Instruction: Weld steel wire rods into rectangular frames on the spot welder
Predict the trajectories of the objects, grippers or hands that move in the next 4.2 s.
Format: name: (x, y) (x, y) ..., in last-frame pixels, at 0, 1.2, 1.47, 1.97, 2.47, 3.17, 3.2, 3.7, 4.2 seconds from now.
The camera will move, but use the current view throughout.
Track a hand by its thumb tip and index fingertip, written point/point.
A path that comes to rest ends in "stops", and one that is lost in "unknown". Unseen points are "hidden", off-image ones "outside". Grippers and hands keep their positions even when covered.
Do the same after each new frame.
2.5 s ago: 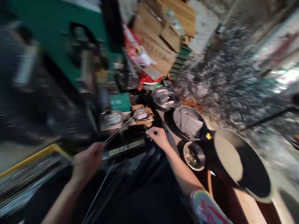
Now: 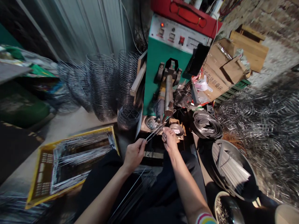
rectangular steel wire frame: (156, 131) (159, 132) (159, 135) (65, 160) (77, 165) hidden hidden hidden hidden
rectangular steel wire frame: hidden hidden hidden hidden hidden (124, 213) (124, 213) (118, 219) (111, 214)
short metal pin: (162, 127) (167, 131) hidden hidden hidden hidden hidden hidden hidden
left hand: (145, 141)/(147, 145) (150, 132)/(150, 137) (147, 142)/(146, 144) (25, 167)/(37, 169) (46, 177)/(47, 180) outside outside outside outside
right hand: (163, 128)/(163, 130) (169, 132)/(167, 137) (159, 185)/(159, 188) (176, 172)/(176, 168) (180, 167)/(181, 166) (183, 164)/(184, 163) (182, 165)/(182, 163) (135, 188)/(143, 185) (132, 176)/(140, 173)

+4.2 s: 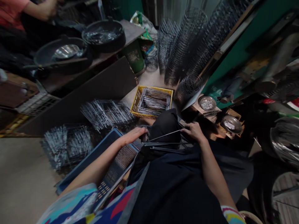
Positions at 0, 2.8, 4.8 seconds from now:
rectangular steel wire frame: (164, 138) (200, 143) hidden
left hand: (147, 130)/(150, 139) (174, 151)/(172, 135) unknown
right hand: (180, 129)/(184, 132) outside (237, 174)/(250, 167)

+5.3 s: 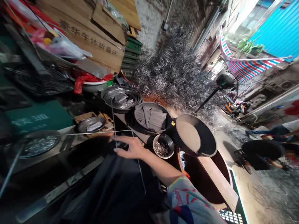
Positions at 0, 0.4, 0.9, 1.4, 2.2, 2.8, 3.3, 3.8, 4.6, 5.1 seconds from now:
rectangular steel wire frame: hidden (51, 203) (27, 212) (27, 210) (11, 218) outside outside outside outside (0, 211)
straight steel wire rod: (114, 124) (91, 165) (12, 219) (68, 186) (18, 207) (9, 210) (5, 210) (6, 211) (9, 205) (15, 203)
right hand: (113, 151)/(111, 140) (106, 189)/(94, 177) outside (88, 208)/(70, 203) outside outside outside outside outside outside

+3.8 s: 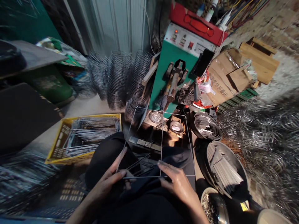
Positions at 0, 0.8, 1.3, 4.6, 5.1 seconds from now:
rectangular steel wire frame: (158, 144) (161, 141) (161, 141) (167, 129) (163, 125)
straight steel wire rod: (162, 143) (164, 142) (164, 142) (168, 130) hidden
left hand: (128, 170)/(124, 152) (132, 170)/(127, 151) (133, 170)/(128, 150) (157, 125)/(153, 129) (155, 127)/(153, 132)
right hand: (162, 180)/(156, 164) (162, 178)/(158, 163) (162, 178)/(158, 165) (222, 196)/(225, 200) unknown

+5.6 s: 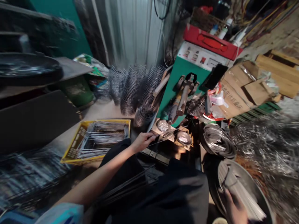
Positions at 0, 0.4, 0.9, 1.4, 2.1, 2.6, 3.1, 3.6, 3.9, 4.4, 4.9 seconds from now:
rectangular steel wire frame: (164, 137) (163, 136) (167, 135) (166, 132) (170, 131) (170, 130) (170, 127) (169, 126) (169, 126) (170, 127) (172, 124)
short metal pin: hidden hidden (175, 142) (174, 136) (171, 132) (170, 131) (171, 129) (171, 128) (172, 127) (173, 128) (175, 125)
left hand: (156, 137)/(154, 142) (154, 138)/(151, 144) (158, 139)/(155, 144) (153, 136)/(151, 141) (158, 138)/(156, 142) (158, 138)/(156, 143) (159, 136)/(157, 141) (158, 136)/(157, 141) (159, 135)/(157, 140) (160, 134)/(158, 139) (163, 129)/(162, 134)
right hand: (220, 180)/(219, 182) (202, 165)/(201, 166) (177, 142)/(177, 140) (177, 137)/(175, 141) (172, 132)/(170, 137) (173, 131)/(172, 135) (173, 128)/(173, 133) (173, 128)/(173, 132) (173, 127)/(173, 131) (174, 126)/(174, 131) (177, 124)/(176, 129)

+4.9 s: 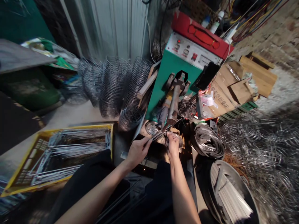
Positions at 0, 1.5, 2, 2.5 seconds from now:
right hand: (167, 132)/(167, 137) (184, 176)/(186, 177) (185, 173)/(186, 175) (195, 184)/(193, 184)

